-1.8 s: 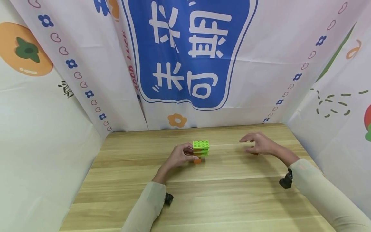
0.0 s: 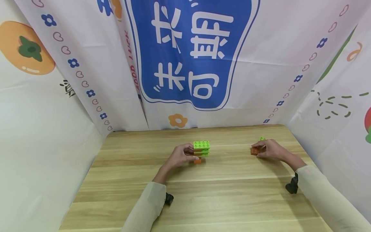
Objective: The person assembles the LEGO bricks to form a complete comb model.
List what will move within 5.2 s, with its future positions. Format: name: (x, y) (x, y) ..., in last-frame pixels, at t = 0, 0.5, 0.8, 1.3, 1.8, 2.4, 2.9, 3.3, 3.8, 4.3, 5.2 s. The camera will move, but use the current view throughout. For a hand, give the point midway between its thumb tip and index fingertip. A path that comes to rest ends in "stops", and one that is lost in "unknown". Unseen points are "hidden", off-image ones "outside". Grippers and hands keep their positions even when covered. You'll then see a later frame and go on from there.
orange square LEGO brick: (254, 151) (254, 151) (251, 150) (247, 148) (241, 147) (232, 145) (224, 142) (218, 141) (209, 140) (202, 140) (198, 142)
right hand: (249, 151) (248, 151) (247, 150) (241, 147) (235, 147) (226, 145) (219, 142) (212, 142) (203, 141) (196, 141) (191, 142)

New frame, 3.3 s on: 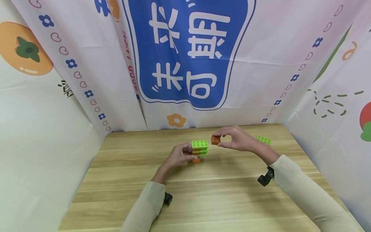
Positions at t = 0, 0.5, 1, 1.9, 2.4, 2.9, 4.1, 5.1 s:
orange square LEGO brick: (216, 140) (207, 139) (200, 139) (196, 141) stops
right hand: (210, 141) (201, 140) (194, 141) (189, 142) (189, 141) (189, 142) (191, 140) (210, 138)

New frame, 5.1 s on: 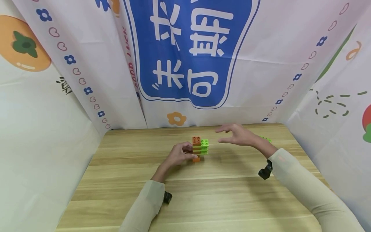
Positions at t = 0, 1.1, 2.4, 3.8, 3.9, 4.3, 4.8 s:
right hand: (211, 137) (235, 137) (253, 139) (253, 141) (253, 142) (255, 143) (255, 144)

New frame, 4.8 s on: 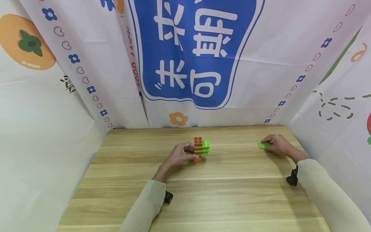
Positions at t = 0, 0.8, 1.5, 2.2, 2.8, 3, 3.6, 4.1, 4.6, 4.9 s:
lime green LEGO plate: (265, 145) (262, 144) (257, 142) (248, 141) (238, 140) (235, 141) (225, 140) (216, 139) (210, 138) (208, 138)
right hand: (257, 146) (254, 145) (249, 143) (240, 144) (229, 143) (226, 143) (217, 143) (208, 141) (202, 141) (200, 140)

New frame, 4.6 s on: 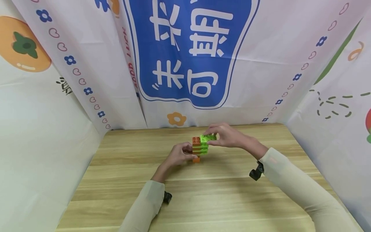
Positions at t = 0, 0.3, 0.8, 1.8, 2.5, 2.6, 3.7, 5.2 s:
lime green LEGO plate: (208, 138) (205, 137) (201, 138) (200, 138) (200, 139) (200, 139) (200, 139) (200, 132)
right hand: (200, 141) (198, 140) (192, 140) (191, 139) (190, 140) (191, 140) (190, 139) (198, 137)

